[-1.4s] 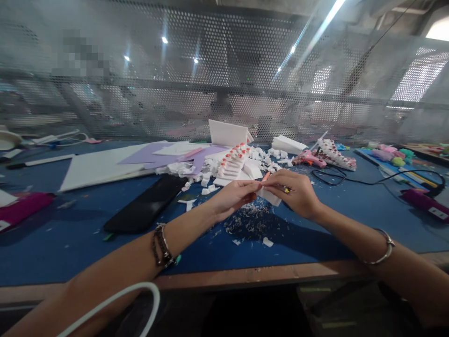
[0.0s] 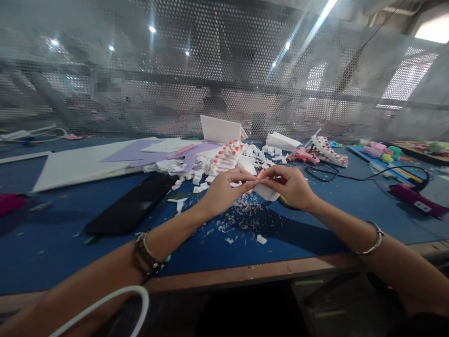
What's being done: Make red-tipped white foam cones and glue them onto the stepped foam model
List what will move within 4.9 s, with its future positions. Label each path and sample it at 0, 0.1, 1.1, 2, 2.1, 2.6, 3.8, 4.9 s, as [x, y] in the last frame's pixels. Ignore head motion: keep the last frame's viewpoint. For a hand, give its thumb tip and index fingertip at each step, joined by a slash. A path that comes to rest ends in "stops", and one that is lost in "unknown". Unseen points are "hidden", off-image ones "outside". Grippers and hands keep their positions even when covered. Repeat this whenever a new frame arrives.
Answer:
white foam strip: [266, 190] [265, 190] [264, 191] [265, 191] [267, 192] [262, 189] [268, 195] [273, 198]

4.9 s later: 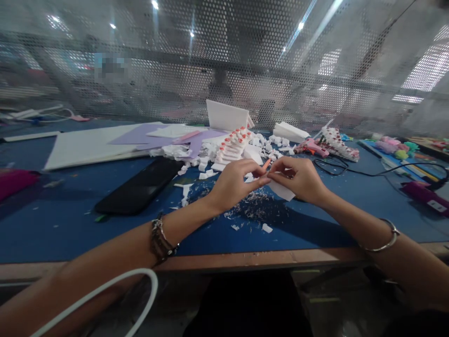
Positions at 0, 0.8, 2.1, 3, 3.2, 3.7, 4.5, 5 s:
left hand: [271, 179]/[267, 180] [271, 172]/[268, 171] [268, 167]/[267, 173] [271, 177]/[273, 175] [269, 171]/[273, 171] [270, 171]/[268, 169] [272, 176]/[274, 170] [269, 170]/[271, 171]
right hand: [269, 176]/[272, 176] [274, 168]/[275, 169] [274, 175]/[267, 168] [271, 172]/[276, 173] [273, 172]/[276, 171] [273, 169]/[274, 171] stops

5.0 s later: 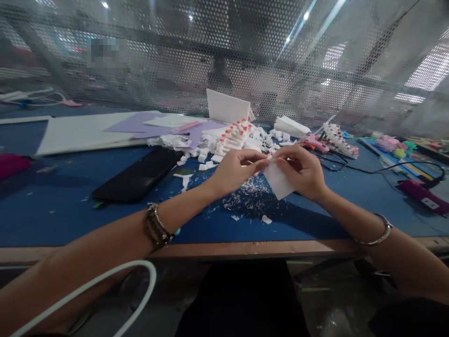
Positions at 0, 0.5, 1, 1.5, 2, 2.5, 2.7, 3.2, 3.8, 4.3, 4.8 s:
white foam strip: [278, 179] [274, 171] [274, 170] [275, 170] [276, 173] [278, 171] [279, 173] [279, 176] [278, 175] [276, 173] [275, 168]
left hand: [270, 162]/[271, 163] [268, 163]/[270, 168] [270, 166]/[272, 166] [268, 163]/[272, 160] [269, 164]/[276, 161] [272, 163]/[272, 154] [272, 163]/[271, 162] [272, 164]/[273, 161] [271, 163]/[276, 162] [270, 160]/[272, 163] [272, 163]/[272, 168]

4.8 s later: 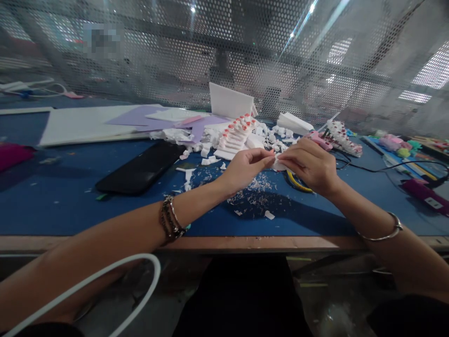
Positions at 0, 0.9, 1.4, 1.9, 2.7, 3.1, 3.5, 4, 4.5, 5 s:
left hand: [276, 158]/[277, 163] [276, 155]/[278, 152] [277, 156]/[276, 155] [280, 162]/[282, 156] [276, 156]/[274, 158] [278, 155]/[275, 160] stops
right hand: [283, 163]/[279, 161] [282, 155]/[283, 155] [282, 155]/[284, 155] [283, 159]/[287, 159] [278, 164]/[270, 158] [279, 162]/[273, 158] [282, 161]/[275, 158] [279, 158]/[281, 158] [278, 159]/[280, 158] [274, 163]/[276, 159]

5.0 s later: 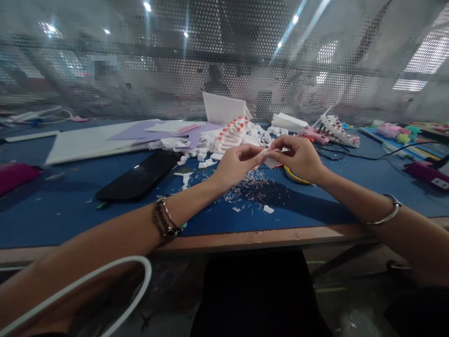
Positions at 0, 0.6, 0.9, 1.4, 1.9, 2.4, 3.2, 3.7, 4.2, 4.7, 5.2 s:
white foam strip: [271, 159] [271, 157] [271, 157] [273, 158] [271, 157] [269, 150] stops
left hand: [270, 157]/[269, 156] [266, 153]/[268, 149] [267, 152]/[267, 142] [267, 152]/[269, 151] [269, 153]/[271, 150] [266, 154]/[273, 146] [265, 151]/[264, 153] [267, 153]/[265, 155] [270, 156]/[275, 147] [267, 147]/[272, 148] [266, 144]/[267, 147]
right hand: [268, 156]/[270, 153] [269, 151]/[273, 151] [271, 149]/[272, 150] [269, 151]/[275, 150] [271, 150]/[273, 151] [273, 154]/[274, 152] [274, 153]/[267, 147] [276, 154]/[272, 153] [270, 156]/[278, 153] [273, 148]/[276, 149] [278, 148]/[268, 149]

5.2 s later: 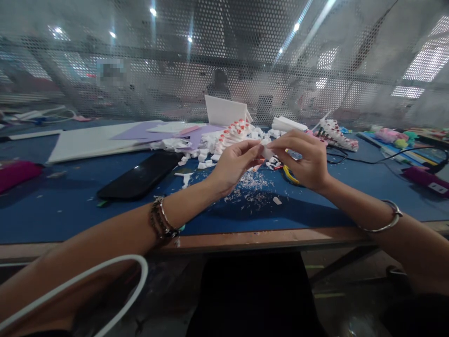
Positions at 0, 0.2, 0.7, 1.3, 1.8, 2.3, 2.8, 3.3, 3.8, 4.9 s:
left hand: [265, 146]/[266, 149] [263, 146]/[266, 150] [265, 147]/[266, 149] [268, 149]/[269, 150] [269, 153]/[275, 149] [272, 159]/[281, 148] [272, 155]/[275, 149] [272, 159]/[280, 146] [270, 158]/[276, 151] [266, 159]/[271, 154]
right hand: [277, 150]/[267, 151] [275, 151]/[264, 150] [276, 155]/[263, 147] [278, 155]/[271, 150] [271, 155]/[277, 153] [272, 157]/[278, 155] [274, 154]/[276, 152] [273, 154]/[278, 154] [275, 153]/[277, 155] [314, 143]/[317, 139]

